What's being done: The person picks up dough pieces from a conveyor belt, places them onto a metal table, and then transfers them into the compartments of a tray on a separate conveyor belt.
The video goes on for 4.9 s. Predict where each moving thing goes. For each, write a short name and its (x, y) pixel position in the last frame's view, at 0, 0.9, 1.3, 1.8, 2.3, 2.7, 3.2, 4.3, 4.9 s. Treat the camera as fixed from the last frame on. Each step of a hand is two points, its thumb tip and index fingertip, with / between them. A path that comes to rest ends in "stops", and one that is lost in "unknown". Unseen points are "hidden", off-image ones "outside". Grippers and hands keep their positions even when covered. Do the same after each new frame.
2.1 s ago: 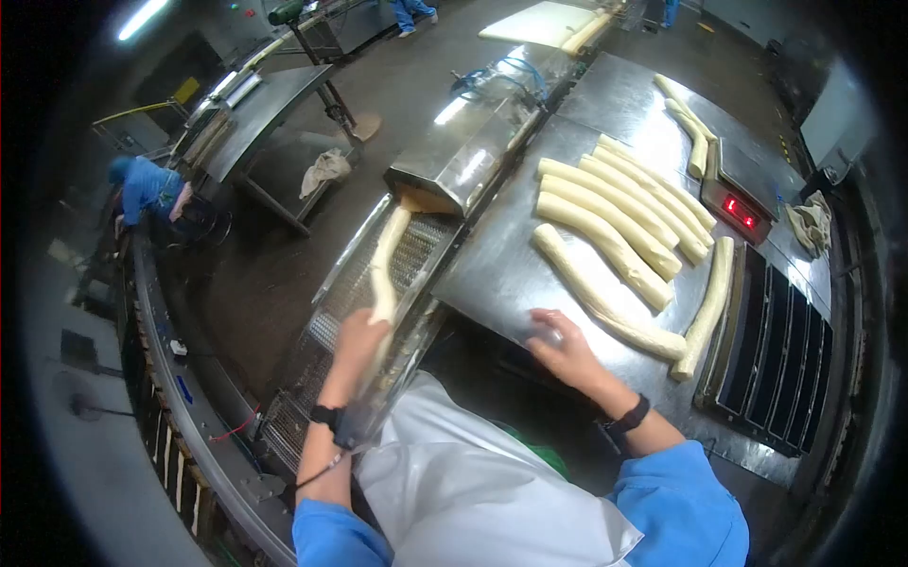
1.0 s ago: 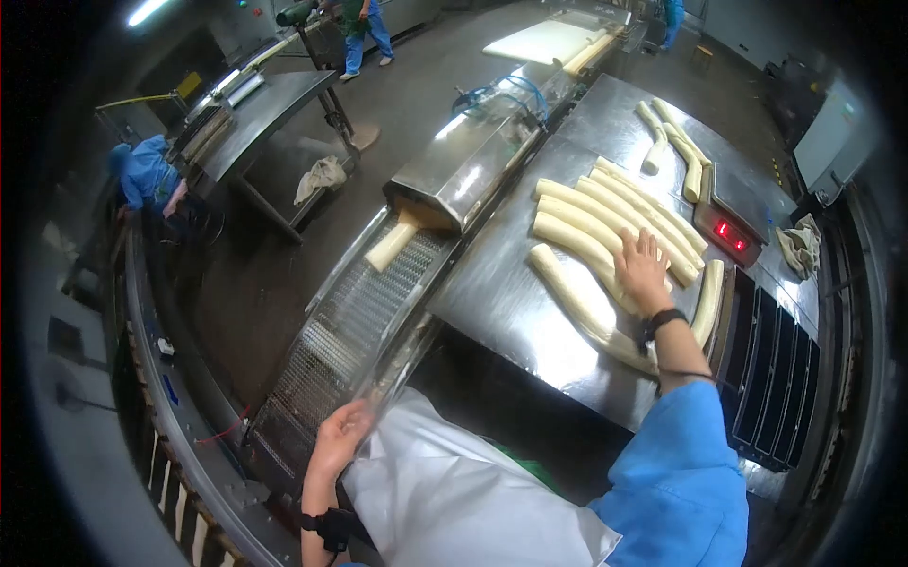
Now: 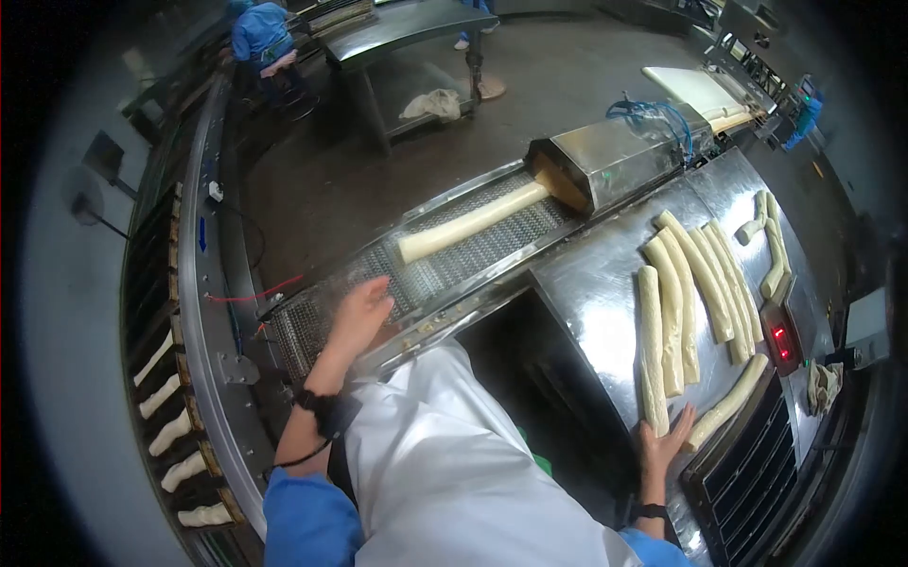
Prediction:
long pale dough log: (472, 223) (426, 272) (396, 280) (334, 317) (323, 352) (324, 374) hidden (218, 534) (201, 506)
long pale dough log: (653, 350) (626, 299) (628, 318) (717, 306) (814, 299) (802, 314) (739, 303) stops
long pale dough log: (671, 315) (671, 315) (671, 315) (671, 315) (671, 315) (671, 315) (667, 316) (147, 473) (166, 511)
long pale dough log: (687, 302) (687, 302) (687, 302) (687, 302) (687, 302) (687, 302) (691, 308) (133, 459) (154, 497)
long pale dough log: hidden hidden (536, 212) (536, 212) (536, 212) (536, 212) (536, 212) (536, 212) (335, 290)
left hand: (390, 302)/(386, 284) (403, 314)/(395, 296) (375, 316)/(388, 326) (286, 331)/(313, 339) (253, 373)/(272, 378) (253, 370)/(274, 374) (210, 416)/(223, 414) (231, 507)/(226, 522) (226, 459)/(217, 482)
right hand: (641, 423)/(686, 399) (639, 385)/(650, 340) (627, 387)/(645, 349) (754, 317)/(744, 316) (811, 296)/(812, 300) (783, 295)/(792, 294) (658, 357)/(681, 321) (165, 416)/(163, 383) (304, 337)/(294, 314)

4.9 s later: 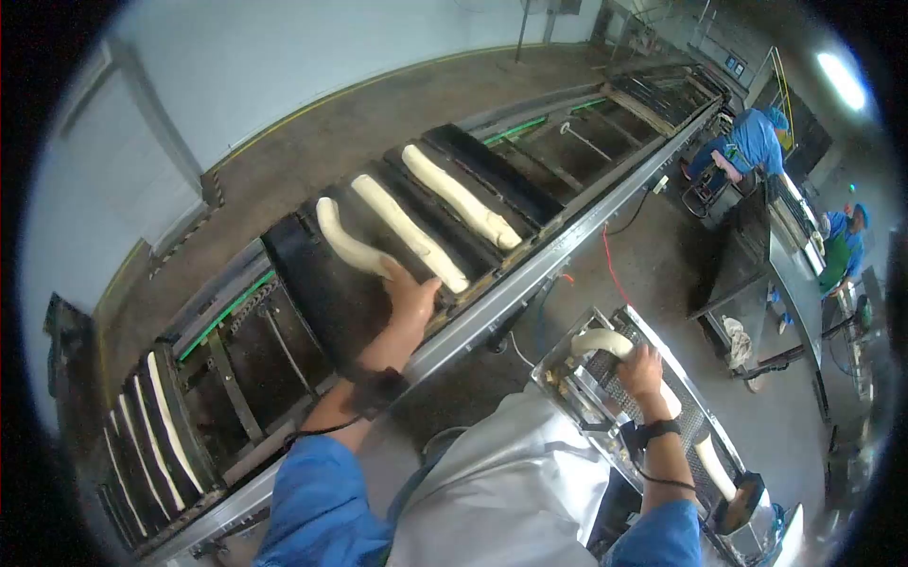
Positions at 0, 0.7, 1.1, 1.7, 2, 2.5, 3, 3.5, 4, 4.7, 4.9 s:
long pale dough log: (355, 251) (288, 354) stops
long pale dough log: (629, 353) (405, 292) (317, 313) (268, 378) stops
long pale dough log: (714, 466) (714, 466) (714, 466) (710, 302) (502, 241) (390, 255) hidden hidden hidden hidden hidden
long pale dough log: hidden hidden hidden hidden hidden (739, 473) (722, 473) (691, 555) outside stops
left hand: (435, 281)/(382, 261) (315, 268)/(332, 271) (324, 316)/(308, 283) (400, 299)/(391, 269) (426, 284)/(415, 256) (377, 246)/(380, 237) (540, 319)/(539, 297) outside outside outside outside
right hand: (624, 363)/(639, 344) (494, 286)/(497, 216) (647, 393)/(659, 372) (778, 284)/(768, 270) (708, 353)/(689, 251) (695, 430)/(708, 415) (692, 436)/(695, 426) outside outside outside outside

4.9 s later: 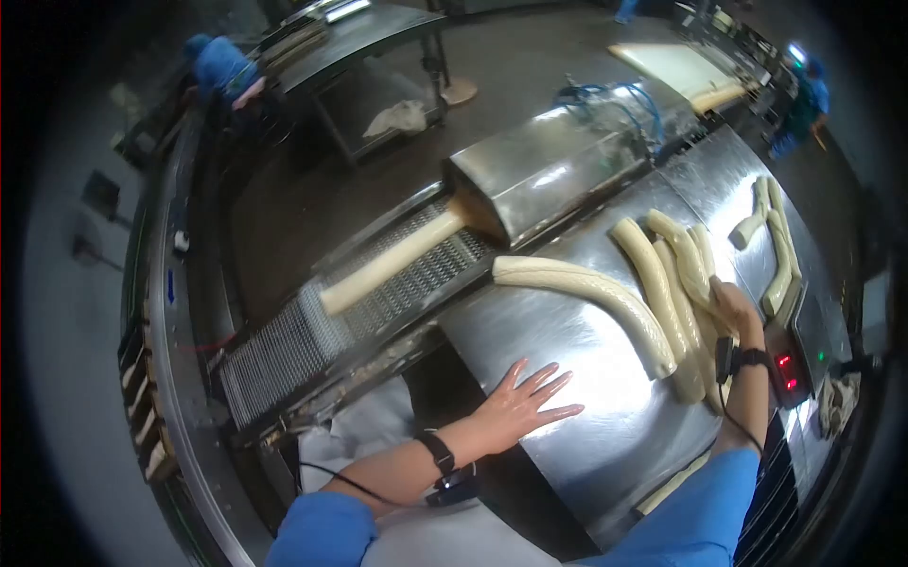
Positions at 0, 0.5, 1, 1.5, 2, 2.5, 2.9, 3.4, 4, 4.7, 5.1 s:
long pale dough log: (692, 269) (627, 302) (617, 339) (610, 313) (592, 344) (634, 364) (647, 378) stops
long pale dough log: (596, 291) (596, 291) (559, 313) (560, 371) (560, 371) (560, 371) (560, 371) (560, 371) (562, 325) (554, 350) (554, 350)
long pale dough log: (394, 259) (394, 259) (362, 284) (323, 324) (286, 343) (244, 379) (341, 369) (532, 369) (531, 332) (523, 362) (523, 362)
long pale dough log: hidden hidden hidden (238, 330) (238, 330) (238, 330) (238, 330) (336, 290) (300, 336) (261, 374) (362, 351)
left hand: (524, 411)/(581, 402) (509, 449)/(546, 422) (298, 348)/(281, 319) (280, 375)/(269, 351) (244, 409)/(231, 391) (232, 410)/(239, 413) (222, 430)/(301, 424) (283, 349)/(269, 319) (276, 387)/(265, 363) (265, 422)/(274, 415) (246, 401)/(310, 402)
right hand: (706, 299)/(711, 290) (637, 322)/(650, 310) (534, 397)/(533, 373) (625, 360)/(653, 338) (599, 379)/(626, 372) (651, 403)/(657, 372) (348, 439)/(358, 407) (541, 465)/(592, 435) (545, 366)/(591, 321) (465, 444)/(486, 411) (404, 417)/(426, 402)

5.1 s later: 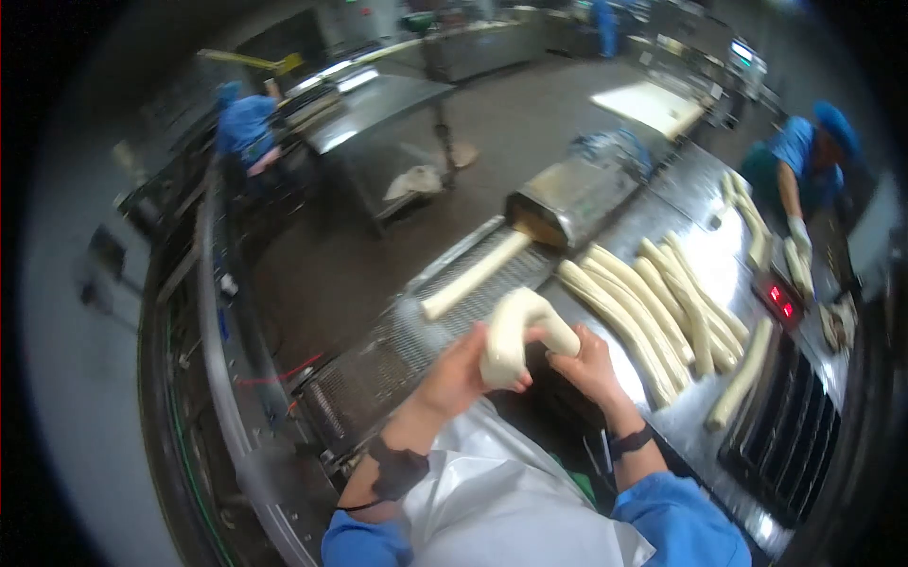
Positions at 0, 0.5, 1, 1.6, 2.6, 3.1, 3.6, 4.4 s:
long pale dough log: (519, 310) (611, 340) (594, 318) stops
long pale dough log: (475, 275) (468, 286) (430, 314) (382, 363) (341, 406) (313, 326) (411, 300) (322, 392)
long pale dough log: hidden hidden hidden (505, 251) (505, 251) (505, 251) (429, 312) (375, 391)
left hand: (479, 327)/(520, 327) (412, 350)/(400, 319) (413, 357)/(401, 336) (364, 415)/(347, 399) (346, 413)/(351, 417) (334, 319)/(341, 318) (377, 366)/(368, 351) (354, 412)/(367, 401)
right hand: (556, 357)/(568, 342) (641, 402)/(673, 366) (633, 372)/(659, 332) (630, 381)/(657, 348) (629, 378)/(653, 336) (628, 378)/(649, 333) (628, 377)/(651, 333) (621, 389)/(630, 352)

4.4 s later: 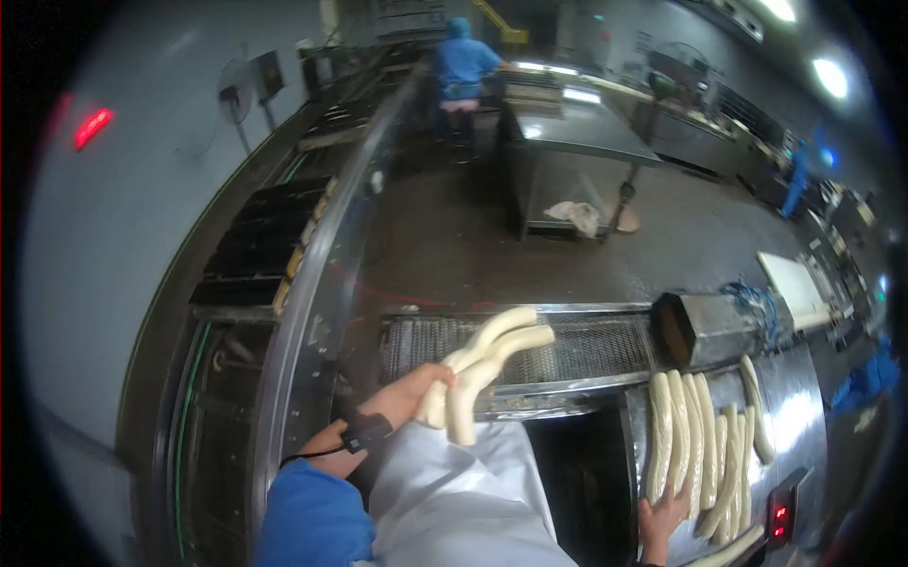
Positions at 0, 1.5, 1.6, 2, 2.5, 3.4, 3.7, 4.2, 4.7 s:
long pale dough log: (695, 439) hidden hidden hidden hidden (168, 408) (215, 415) (166, 423) (169, 497)
long pale dough log: (680, 439) (244, 274) (190, 284) (182, 347) (182, 347) (182, 347) (182, 347) (182, 347) (184, 522)
long pale dough log: (661, 437) (219, 267) (174, 307) (170, 383) (170, 383) (170, 468) (180, 489) stops
long pale dough log: (468, 352) (162, 408) (164, 413) (165, 434) (159, 531) stops
long pale dough log: (480, 374) (133, 392) (133, 392) (133, 392) (137, 437) (152, 501) stops
long pale dough log: hidden hidden hidden (602, 343) (602, 343) (602, 343) (602, 343) (602, 343) (471, 343)
left hand: (450, 379)/(462, 376) (206, 387)/(200, 401) (208, 398)/(200, 410) (206, 431)/(196, 441) unknown
right hand: (645, 504)/(672, 480) (339, 182)/(335, 188) (252, 215)/(262, 197) (571, 346)/(580, 321) unknown

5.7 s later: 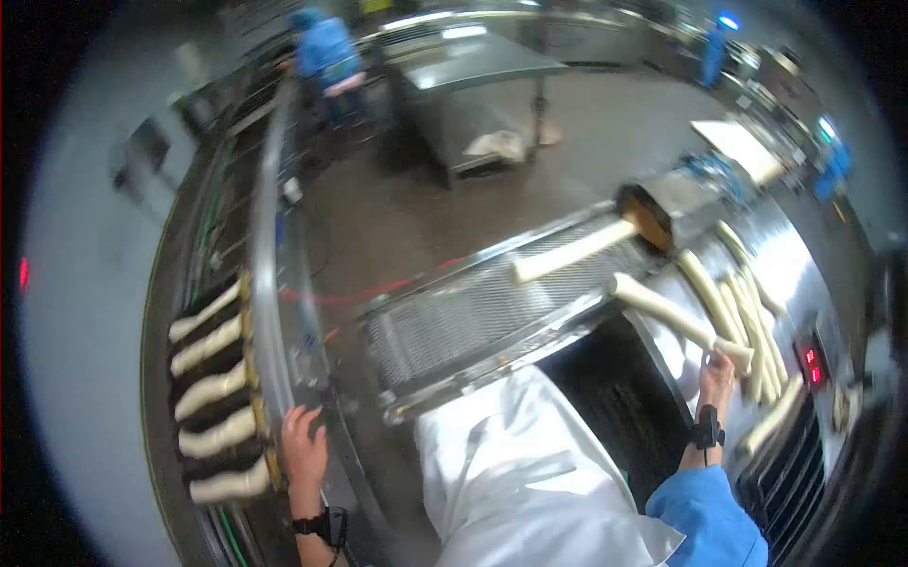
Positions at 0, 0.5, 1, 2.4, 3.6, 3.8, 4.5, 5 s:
long pale dough log: hidden (765, 326) (765, 326) (785, 315) (726, 318) (722, 317) (727, 313) (739, 318)
long pale dough log: (681, 320) (729, 345) (729, 345) (729, 345) hidden hidden hidden hidden
long pale dough log: (575, 251) (575, 251) (523, 273) (713, 353) stops
long pale dough log: hidden hidden (660, 221) (660, 221) (580, 261) (568, 268) (497, 303) (481, 326)
left hand: (318, 432)/(311, 416) (304, 398)/(296, 381) (306, 394)/(298, 379) (354, 429)/(341, 415) (463, 321)/(457, 291) (468, 328)/(463, 300) (398, 358)/(393, 358) (376, 383)/(380, 390)
right hand: (710, 362)/(719, 347) (647, 326)/(655, 310) (446, 320)/(441, 308) (801, 319)/(792, 323) (725, 337)/(736, 323) (723, 332)/(726, 336) (742, 334)/(748, 320) (739, 359)/(755, 332)

